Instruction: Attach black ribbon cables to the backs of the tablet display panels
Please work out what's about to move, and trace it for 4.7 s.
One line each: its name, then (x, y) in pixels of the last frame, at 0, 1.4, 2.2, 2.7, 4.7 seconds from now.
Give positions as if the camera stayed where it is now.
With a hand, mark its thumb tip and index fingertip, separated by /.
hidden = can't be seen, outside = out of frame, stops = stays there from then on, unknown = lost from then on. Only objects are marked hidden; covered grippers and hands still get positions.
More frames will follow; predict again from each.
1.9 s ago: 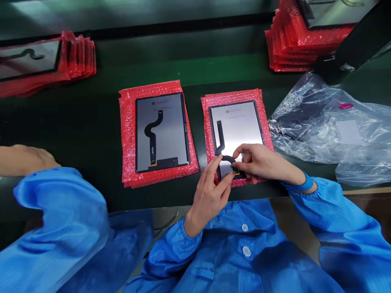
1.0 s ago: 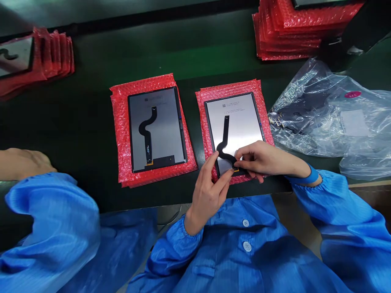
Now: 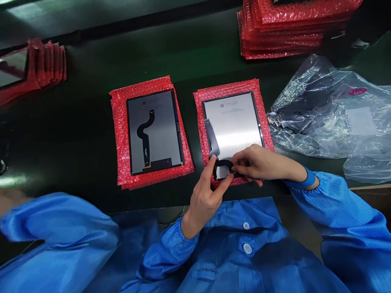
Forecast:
silver-backed tablet display panel: (232, 133) (232, 133) (232, 133) (235, 139) (223, 162)
red bubble wrap sleeve: (232, 134) (232, 134) (232, 134) (235, 141) (223, 158)
left hand: (222, 181)/(233, 174) (222, 186)/(232, 170) (207, 167)/(207, 176) (209, 158)/(206, 164) (205, 173)/(209, 165)
right hand: (234, 169)/(238, 176) (231, 169)/(236, 176) (253, 123)/(255, 129) (249, 126)/(256, 128) unknown

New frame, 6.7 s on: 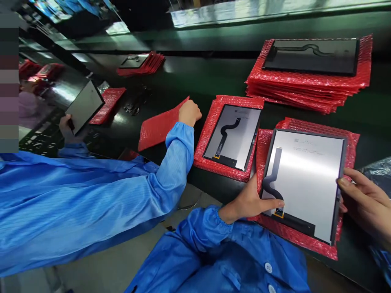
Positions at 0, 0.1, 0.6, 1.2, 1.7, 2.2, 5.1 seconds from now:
silver-backed tablet display panel: (304, 183) (303, 184) (305, 185) (306, 178) (305, 180) (325, 178) outside
black curved ribbon cable: (269, 181) (268, 181) (270, 182) (270, 181) (270, 179) (286, 177) outside
red bubble wrap sleeve: (299, 188) (300, 189) (301, 190) (301, 184) (300, 186) (316, 184) outside
left hand: (293, 207)/(281, 173) (294, 207)/(282, 173) (288, 201)/(284, 176) (282, 191)/(278, 170) (281, 188)/(281, 173) (294, 182)/(296, 173) outside

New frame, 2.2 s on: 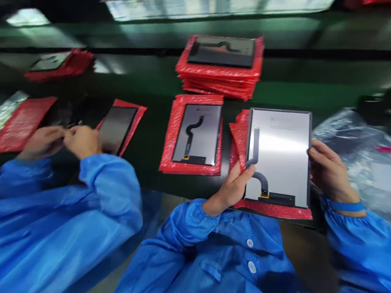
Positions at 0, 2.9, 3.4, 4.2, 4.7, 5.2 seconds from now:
silver-backed tablet display panel: (279, 158) (377, 165) (373, 163) stops
black curved ribbon cable: (252, 164) (346, 167) (339, 162) stops
red bubble wrap sleeve: (274, 164) (363, 164) (356, 162) stops
left hand: (257, 167)/(259, 159) (363, 165)/(359, 165) (340, 152)/(341, 154) (339, 151)/(336, 153) (340, 152)/(340, 154) (339, 153)/(340, 155)

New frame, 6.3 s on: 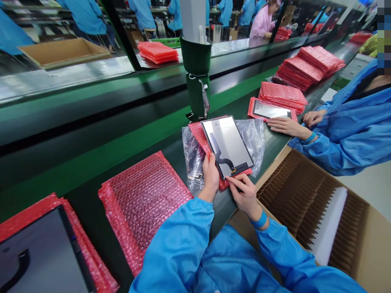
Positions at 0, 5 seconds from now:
silver-backed tablet display panel: (227, 146) (140, 200)
black curved ribbon cable: (218, 157) (134, 214)
red bubble wrap sleeve: (222, 152) (146, 206)
left hand: (213, 151)/(216, 151) (125, 215)/(125, 211)
right hand: (232, 181)/(225, 177) (130, 230)/(137, 212)

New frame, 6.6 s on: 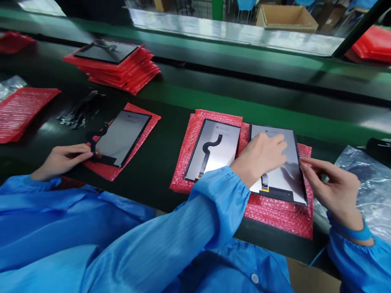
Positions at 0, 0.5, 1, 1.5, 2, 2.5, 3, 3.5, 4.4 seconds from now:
silver-backed tablet display panel: (276, 163) (272, 160) (273, 161) (274, 161) (276, 164) (279, 165) (286, 175) (282, 176) (282, 176)
black curved ribbon cable: (258, 163) (249, 165) (249, 165) (250, 165) (253, 166) (257, 167) (263, 178) (256, 182) (262, 183)
red bubble wrap sleeve: (274, 171) (271, 167) (271, 168) (272, 168) (274, 169) (276, 170) (282, 177) (277, 174) (277, 174)
right hand: (300, 165)/(295, 162) (303, 172)/(299, 169) (299, 174)/(295, 170) (299, 174)/(295, 170) (299, 175)/(295, 171) (308, 173)/(305, 173) (276, 211)/(269, 207) (272, 212)/(271, 215) (276, 204)/(276, 205)

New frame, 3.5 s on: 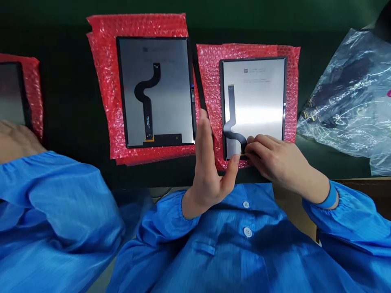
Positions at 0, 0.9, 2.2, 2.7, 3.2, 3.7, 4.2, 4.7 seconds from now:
black curved ribbon cable: (229, 126) (234, 126) (245, 118) (240, 112) (243, 108) (246, 105) (241, 107) (241, 108)
left hand: (238, 155)/(220, 117) (240, 162)/(249, 153) (249, 148)/(253, 150) (250, 139)/(250, 151) (240, 145)/(243, 142) (237, 163)/(244, 154) (236, 163)/(243, 158) (237, 162)/(244, 158)
right hand: (248, 153)/(248, 155) (251, 144)/(252, 145) (289, 149)/(269, 154) (250, 161)/(246, 153) (250, 155)/(255, 156) (241, 152)/(254, 151) stops

